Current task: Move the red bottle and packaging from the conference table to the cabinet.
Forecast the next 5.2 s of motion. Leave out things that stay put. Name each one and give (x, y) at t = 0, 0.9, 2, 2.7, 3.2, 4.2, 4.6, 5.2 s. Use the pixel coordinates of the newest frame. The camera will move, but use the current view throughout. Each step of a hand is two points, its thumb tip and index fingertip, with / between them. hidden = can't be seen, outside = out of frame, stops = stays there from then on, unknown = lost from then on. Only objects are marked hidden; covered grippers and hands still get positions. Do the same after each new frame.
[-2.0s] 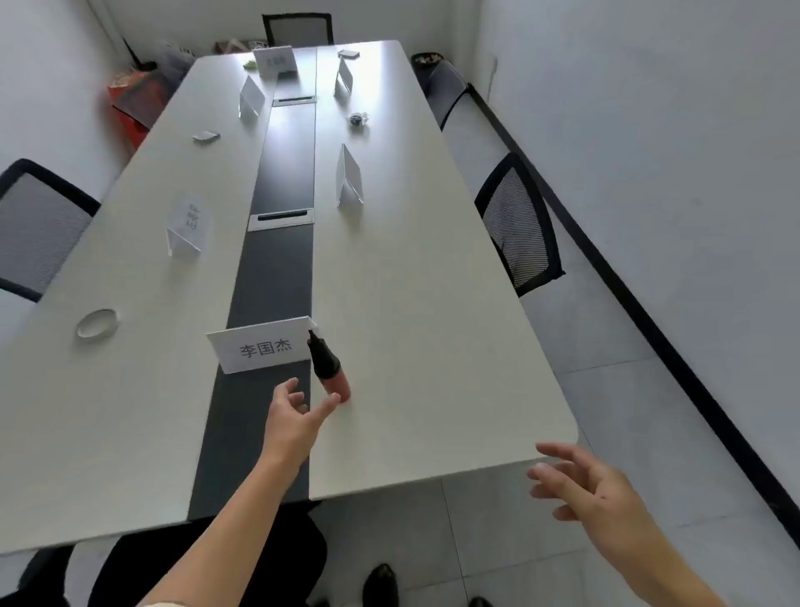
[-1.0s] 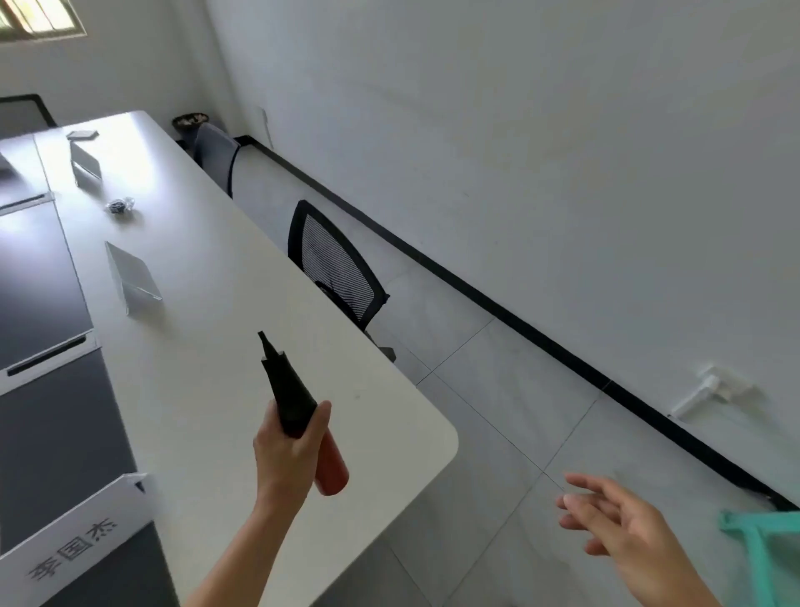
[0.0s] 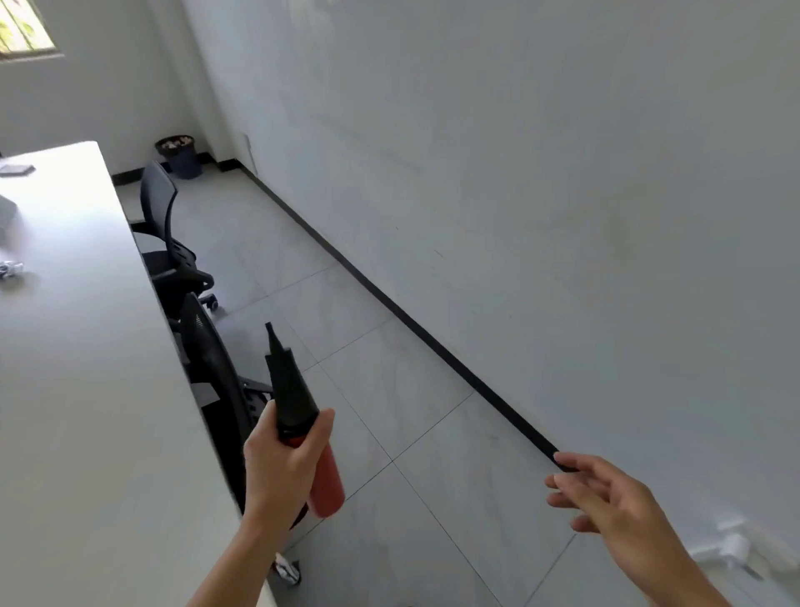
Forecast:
red bottle-shaped pump with black nozzle: (301, 423) (240, 242) (52, 186) outside outside (54, 121) (146, 105) (138, 79)
clear plastic packet of dark metal items: (9, 270) (9, 270) (9, 270) (9, 270) (38, 223) (98, 127) (210, 120) (232, 94)
left hand: (331, 414)/(314, 420) (256, 239)/(248, 248) (65, 188)/(58, 193) outside outside (71, 117)/(63, 133) (160, 106)/(154, 112) (152, 81)/(144, 85)
right hand: (557, 482)/(551, 465) (370, 212)/(366, 211) (137, 158)/(132, 159) outside (2, 280)/outside (87, 115)/(81, 120) (202, 101)/(200, 115) (217, 74)/(229, 97)

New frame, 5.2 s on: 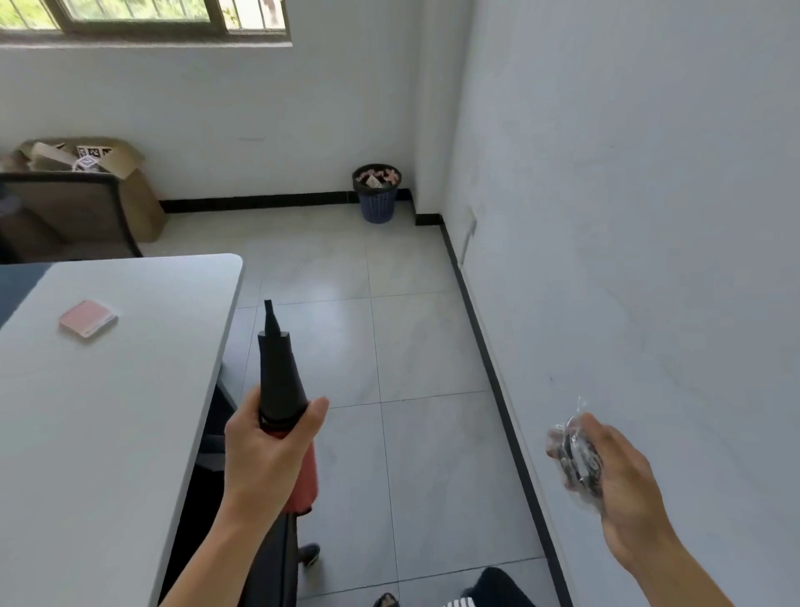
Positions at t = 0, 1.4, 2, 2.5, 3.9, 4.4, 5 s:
red bottle-shaped pump with black nozzle: (285, 411) (46, 267) (116, 292) (122, 284) (433, 288) (567, 473) outside
clear plastic packet of dark metal items: (579, 458) (183, 214) (140, 262) (107, 301) (273, 297) (322, 432) outside
pink spiral notepad: (88, 319) (88, 319) (88, 319) (115, 293) (288, 313) (342, 458) outside
left hand: (334, 400)/(305, 401) (65, 243)/(55, 269) (118, 287)/(110, 286) (112, 270)/(118, 286) (408, 300)/(422, 295) (532, 489)/(554, 485) outside
right hand: (579, 419)/(558, 435) (162, 208)/(176, 215) (102, 302)/(43, 315) (116, 295)/(95, 296) (269, 325)/(287, 315) (331, 485)/(344, 481) unknown

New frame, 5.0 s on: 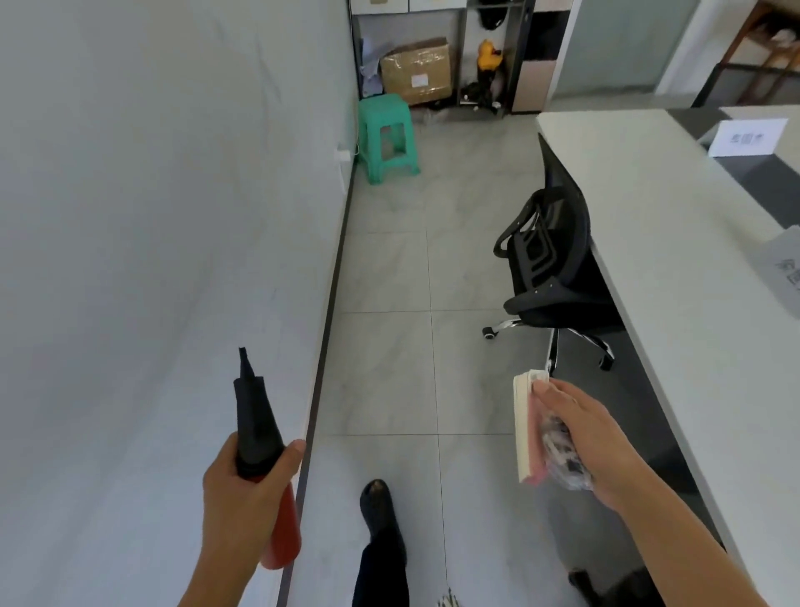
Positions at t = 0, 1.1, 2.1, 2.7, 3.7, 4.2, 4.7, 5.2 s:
red bottle-shaped pump with black nozzle: (264, 459) (369, 58) outside outside outside outside outside outside
clear plastic packet of dark metal items: (564, 453) (483, 77) (490, 11) outside outside outside stops
pink spiral notepad: (530, 428) (469, 59) outside outside outside outside outside outside
left hand: (304, 441)/(281, 444) (382, 65)/(373, 63) outside outside outside outside outside outside
right hand: (537, 386)/(522, 389) (471, 39)/(468, 53) outside outside outside outside outside outside

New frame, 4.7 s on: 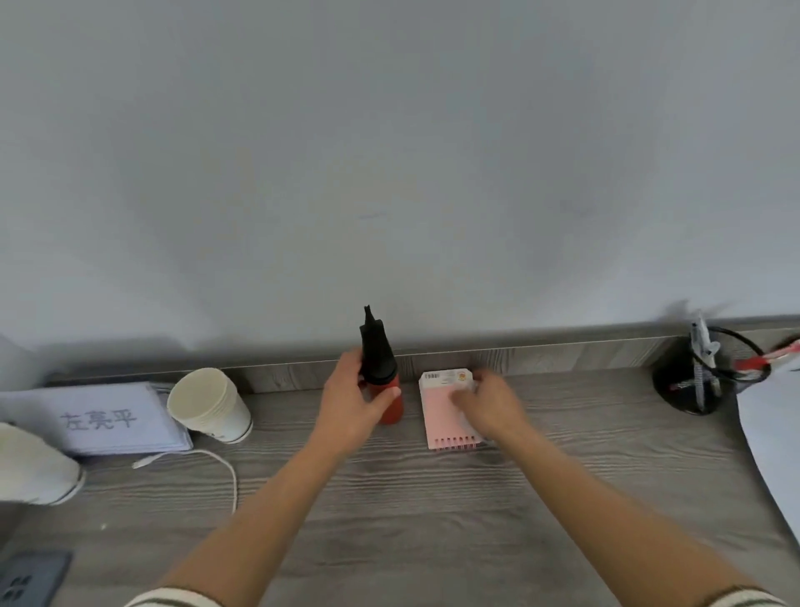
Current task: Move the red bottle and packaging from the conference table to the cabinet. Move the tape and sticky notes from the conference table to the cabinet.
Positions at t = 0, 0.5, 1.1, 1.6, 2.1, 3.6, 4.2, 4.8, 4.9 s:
clear plastic packet of dark metal items: (544, 482) (516, 400) (516, 393) (516, 393) (516, 393) hidden hidden hidden hidden
left hand: (397, 388)/(378, 351) (387, 419)/(354, 374) (370, 494)/(362, 478) (432, 588)/(441, 584) outside unknown
right hand: (456, 388)/(467, 377) (499, 415)/(511, 377) (459, 454)/(464, 419) outside unknown

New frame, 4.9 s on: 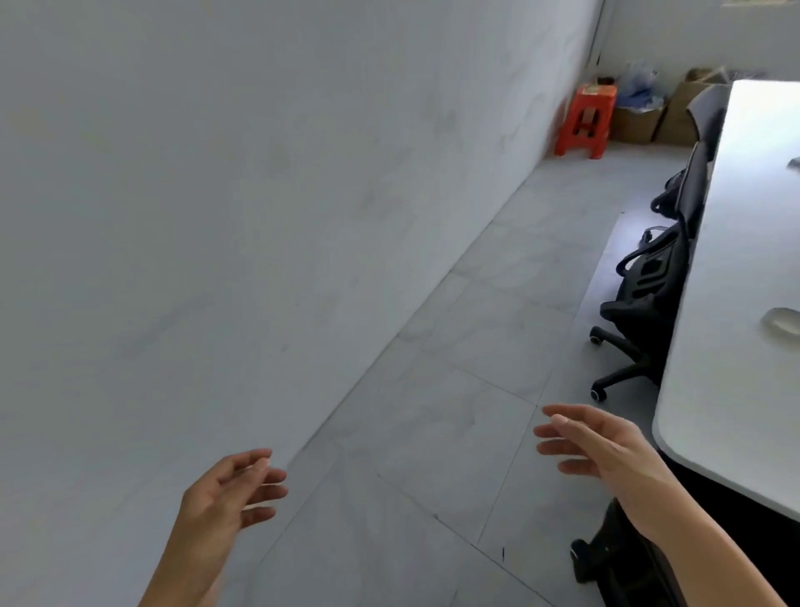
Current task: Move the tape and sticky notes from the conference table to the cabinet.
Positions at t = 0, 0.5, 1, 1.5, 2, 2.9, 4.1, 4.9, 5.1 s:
white tape roll: (785, 322) (785, 322) (785, 322) (785, 322) (791, 317) (639, 143) (584, 78) (686, 60) (712, 62)
left hand: (262, 465)/(274, 456) (407, 235)/(412, 238) (561, 184)/(565, 188) (658, 165)/(662, 170) (725, 156)/(729, 159) (645, 115)/(652, 150) (595, 60)/(593, 77) (704, 40)/(701, 61) (731, 45)/(728, 63)
right hand: (549, 416)/(540, 410) (614, 280)/(608, 278) (735, 264)/(729, 264) (790, 275)/(793, 284) (764, 300)/outside (630, 139)/(661, 121) (669, 99)/(669, 99) (746, 88)/(747, 88) (769, 108)/(769, 110)

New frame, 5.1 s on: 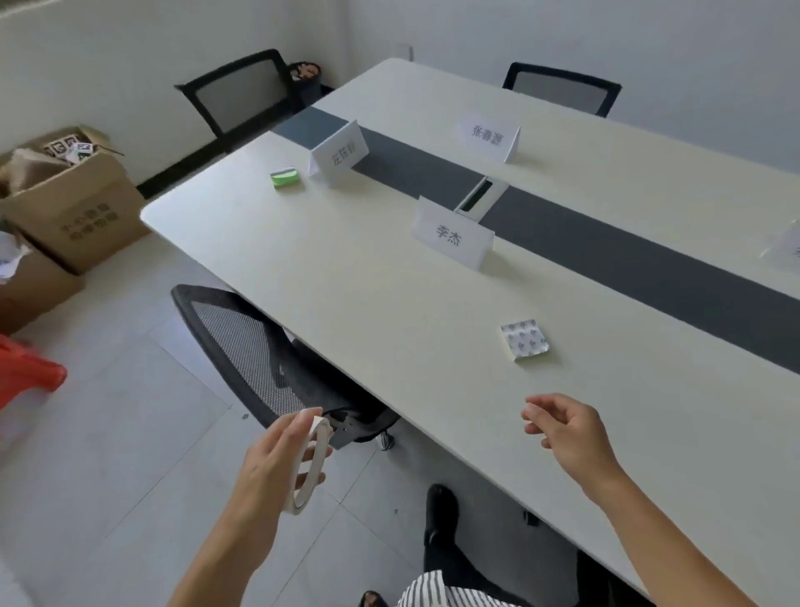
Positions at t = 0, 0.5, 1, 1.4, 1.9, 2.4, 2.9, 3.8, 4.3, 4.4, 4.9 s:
white tape roll: (310, 464) (319, 379) (311, 368) (194, 426) outside outside outside (17, 112) (122, 114) (130, 109) (143, 108)
sticky note pad with patterned white backing: (524, 339) (514, 330) (501, 303) (346, 323) outside outside outside (57, 123) (204, 149) (236, 160) (286, 179)
left hand: (309, 417)/(331, 413) (328, 337)/(329, 354) (308, 328)/(321, 336) (199, 396)/(209, 396) outside outside outside (32, 110)/(34, 101) (129, 121)/(134, 111) (137, 115)/(143, 107) (150, 114)/(157, 109)
right hand: (527, 409)/(523, 406) (498, 339)/(524, 320) (488, 280)/(494, 284) (346, 307)/(331, 299) outside outside outside (54, 116)/(59, 120) (206, 138)/(206, 139) (238, 146)/(238, 150) (284, 162)/(295, 164)

